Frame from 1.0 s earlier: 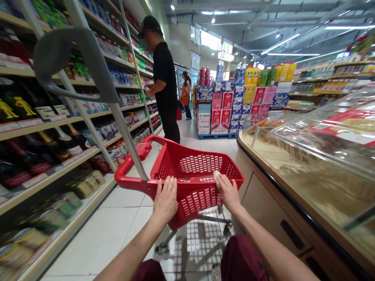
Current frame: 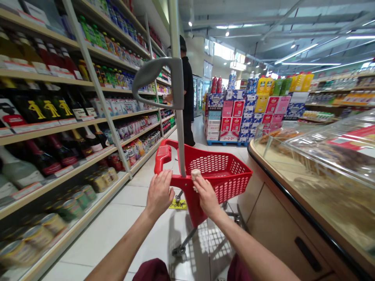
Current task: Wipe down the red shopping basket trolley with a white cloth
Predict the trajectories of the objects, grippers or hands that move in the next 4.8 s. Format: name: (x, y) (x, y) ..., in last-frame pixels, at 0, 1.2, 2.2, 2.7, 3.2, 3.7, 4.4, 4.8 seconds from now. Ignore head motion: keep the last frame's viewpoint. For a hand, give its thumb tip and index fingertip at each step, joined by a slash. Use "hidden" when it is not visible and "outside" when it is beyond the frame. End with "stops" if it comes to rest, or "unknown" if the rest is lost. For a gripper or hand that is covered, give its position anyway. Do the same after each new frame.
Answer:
red shopping basket trolley: (202, 176) (204, 170) (206, 173) (203, 171) (203, 170) (208, 169) (207, 172) (207, 174)
white cloth: (195, 175) (212, 177) (191, 171) (208, 177) (223, 177) (215, 173) (223, 180) (212, 165)
left hand: (171, 188)/(174, 172) (198, 179)/(202, 168) (195, 170)/(195, 162) (203, 174)/(206, 166) (215, 177)/(220, 170) (214, 176)/(218, 167) (216, 181)/(223, 172) (207, 167)/(209, 159)
right hand: (201, 191)/(193, 180) (228, 186)/(217, 175) (220, 168)/(220, 158) (222, 168)/(224, 152) (237, 168)/(236, 155) (236, 168)/(236, 155) (237, 178)/(236, 162) (232, 181)/(234, 164)

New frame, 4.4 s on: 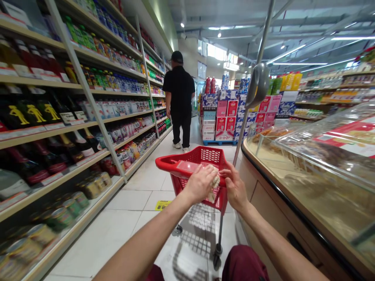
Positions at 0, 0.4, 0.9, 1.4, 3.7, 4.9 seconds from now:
red shopping basket trolley: (198, 173) (198, 175) (197, 176) (196, 174) (215, 178) (211, 172)
white cloth: (214, 180) (203, 166) (184, 166) (214, 175) (221, 173) (212, 175)
left hand: (208, 182)/(214, 172) (198, 168)/(200, 160) (190, 171)/(193, 165) (206, 178)/(210, 170) (224, 173)/(224, 169) (204, 162)/(206, 155)
right hand: (227, 178)/(226, 162) (222, 181)/(224, 165) (226, 179)/(227, 163) (225, 180)/(226, 163) (243, 173)/(243, 159) (212, 184)/(211, 168)

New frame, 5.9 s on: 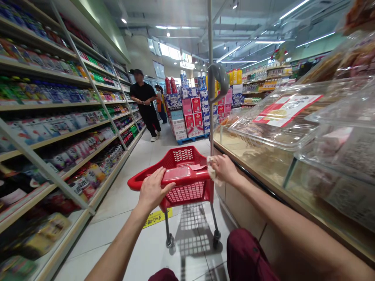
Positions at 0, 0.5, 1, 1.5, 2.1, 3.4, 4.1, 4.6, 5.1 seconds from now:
red shopping basket trolley: (182, 175) (179, 176) (179, 176) (179, 175) (177, 174) (175, 189) (177, 193) (178, 194) (181, 194)
white cloth: (212, 169) (211, 162) (200, 164) (190, 165) (199, 157) (210, 157) (222, 154) (219, 160) (215, 165)
left hand: (173, 182)/(165, 169) (168, 184)/(160, 171) (171, 181)/(162, 169) (178, 178)/(167, 169) (169, 184)/(163, 175) (182, 195)/(182, 188) (183, 205)/(184, 189) (182, 209)/(184, 191) (182, 213)/(182, 193)
right hand: (208, 163)/(208, 164) (213, 163)/(210, 162) (204, 168)/(198, 164) (200, 170)/(193, 163) (196, 163)/(191, 157) (212, 165)/(207, 159) (219, 163)/(214, 158) (223, 169)/(219, 164) (223, 173)/(215, 168)

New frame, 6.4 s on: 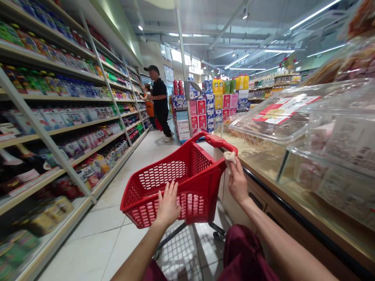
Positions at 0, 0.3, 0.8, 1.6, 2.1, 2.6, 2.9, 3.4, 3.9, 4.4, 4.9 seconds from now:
white cloth: (229, 157) (215, 188) (219, 166) (216, 155) (222, 149) (206, 163) (213, 162) (225, 151) (224, 154) (210, 163) (200, 170)
right hand: (229, 184)/(225, 171) (224, 195)/(216, 184) (224, 187)/(218, 176) (220, 167)/(212, 161) (223, 163)/(216, 156) (217, 165)/(212, 159) (222, 164)/(214, 161) (226, 157)/(218, 150) (227, 162)/(219, 157) (221, 168)/(213, 163) (204, 178)/(200, 162)

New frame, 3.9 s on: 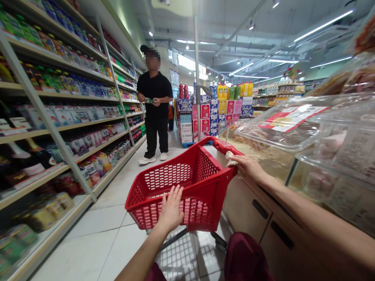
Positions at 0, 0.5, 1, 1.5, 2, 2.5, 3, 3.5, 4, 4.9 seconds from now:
white cloth: (230, 158) (216, 166) (206, 172) (177, 188) (154, 195) (153, 192) (152, 192) (131, 199) (163, 190) (150, 192)
left hand: (177, 211)/(182, 188) (178, 211)/(182, 188) (203, 186)/(202, 172) (179, 192)/(183, 183) (155, 204)/(162, 193) (145, 210)/(152, 197) (143, 210)/(151, 197) (137, 210)/(142, 196) (150, 210)/(158, 197) (152, 205)/(158, 192)
right hand: (233, 165)/(225, 160) (227, 171)/(219, 166) (210, 180)/(206, 163) (223, 171)/(222, 161) (213, 179)/(212, 171) (212, 179)/(211, 172) stops

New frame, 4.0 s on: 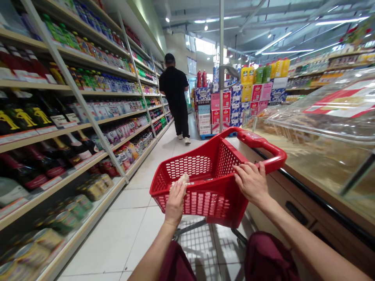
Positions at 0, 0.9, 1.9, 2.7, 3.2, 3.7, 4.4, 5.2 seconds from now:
red shopping basket trolley: (207, 182) (205, 182) (207, 181) (207, 181) (207, 181) (203, 177) (206, 172) (206, 170)
white cloth: (184, 180) (172, 181) (203, 175) (210, 173) (217, 169) (230, 164) (243, 159) (265, 143)
left hand: (172, 197)/(179, 186) (174, 193)/(180, 181) (193, 191)/(202, 179) (205, 189)/(216, 176) (216, 174)/(218, 162) (190, 192)/(190, 181) (191, 189)/(193, 176) (193, 186)/(195, 174)
right hand: (235, 173)/(233, 167) (234, 173)/(233, 165) (233, 174)/(234, 164) (181, 219)/(178, 210) (210, 186)/(218, 163) (241, 171)/(229, 166) (253, 163)/(242, 158) (268, 154)/(256, 146)

